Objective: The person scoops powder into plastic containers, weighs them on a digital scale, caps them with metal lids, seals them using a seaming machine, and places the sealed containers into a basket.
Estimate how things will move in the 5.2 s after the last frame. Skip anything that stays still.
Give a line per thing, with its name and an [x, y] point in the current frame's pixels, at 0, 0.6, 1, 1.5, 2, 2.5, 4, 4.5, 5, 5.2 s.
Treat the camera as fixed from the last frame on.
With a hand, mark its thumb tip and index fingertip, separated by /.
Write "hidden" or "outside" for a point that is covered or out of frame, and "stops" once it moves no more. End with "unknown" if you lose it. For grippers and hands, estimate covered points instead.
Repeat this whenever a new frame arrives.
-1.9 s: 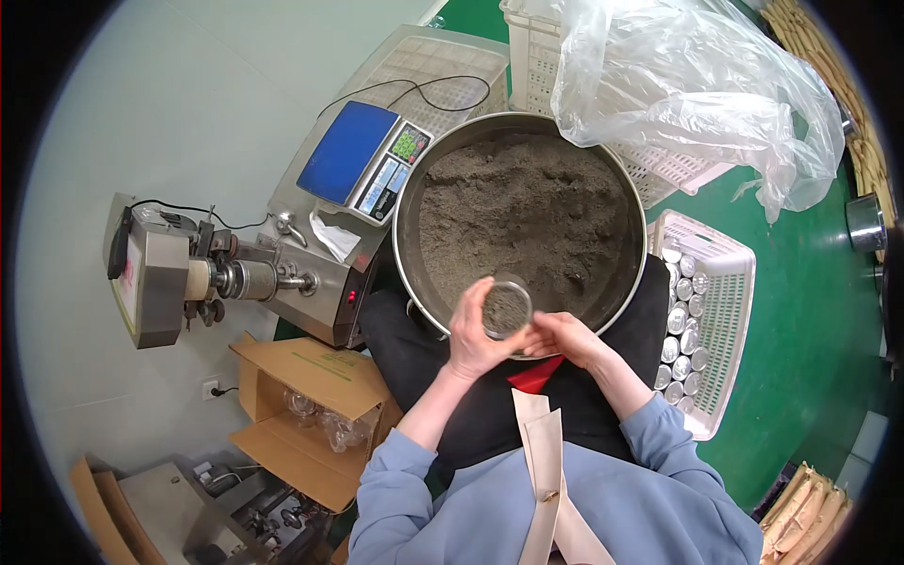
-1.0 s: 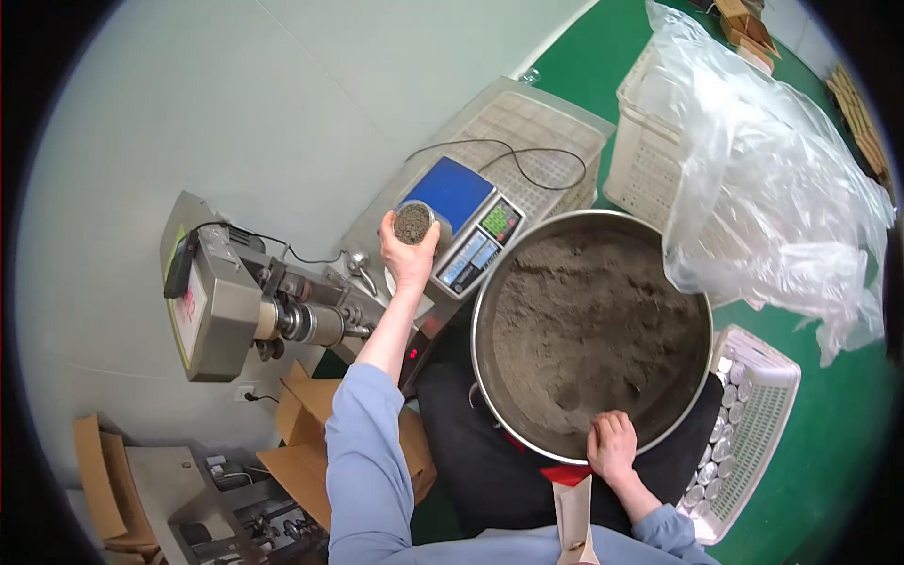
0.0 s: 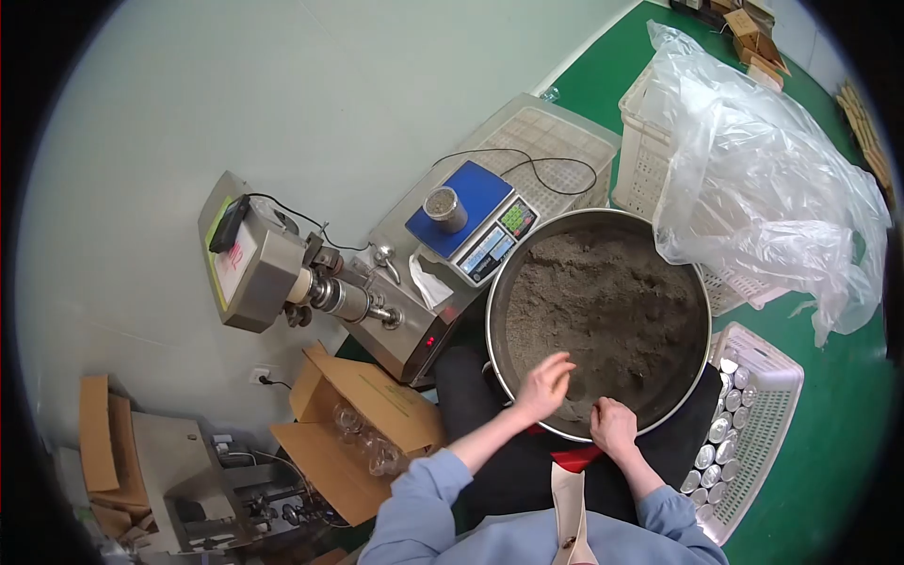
metal scoop: hidden hidden hidden [642, 356] [629, 362] [606, 341] [485, 210] [448, 188] [434, 196] [428, 193]
left hand: [568, 375]/[570, 367] [587, 412]/[579, 411] [543, 374]/[538, 370] [534, 363]/[530, 364] stops
right hand: [595, 409]/[600, 410] [592, 412]/[600, 418] [629, 400]/[640, 378] [634, 375]/[643, 363] [633, 367]/[635, 368] [601, 341]/[603, 343] [533, 187]/[518, 200] [473, 165]/[469, 176] [441, 173]/[448, 181] [436, 170]/[446, 179]

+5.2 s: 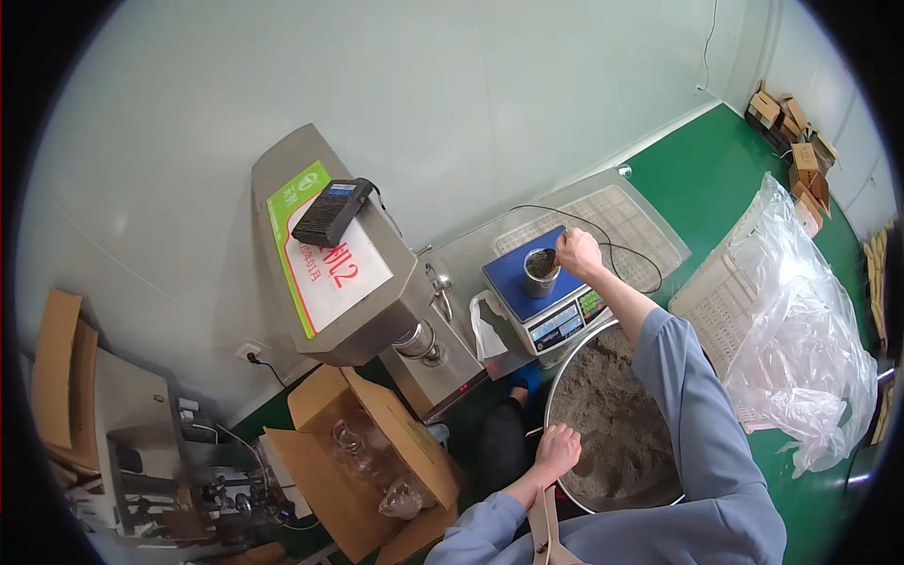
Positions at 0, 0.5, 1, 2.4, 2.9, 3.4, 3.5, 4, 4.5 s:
metal scoop: [547, 260] [560, 254] [600, 264] [615, 444] stops
left hand: [580, 443]/[573, 444] [579, 443]/[573, 445] [578, 444]/[572, 444] [574, 448]/[567, 446] [447, 443]/[438, 426] [420, 496]/[419, 495] [429, 490]/[421, 490] [426, 493]/[410, 479] [421, 500]/[408, 494]
right hand: [559, 239]/[561, 249] [576, 228]/[580, 238] [637, 255]/[625, 260] [616, 469]/[615, 471] [598, 498]/[598, 493] stops

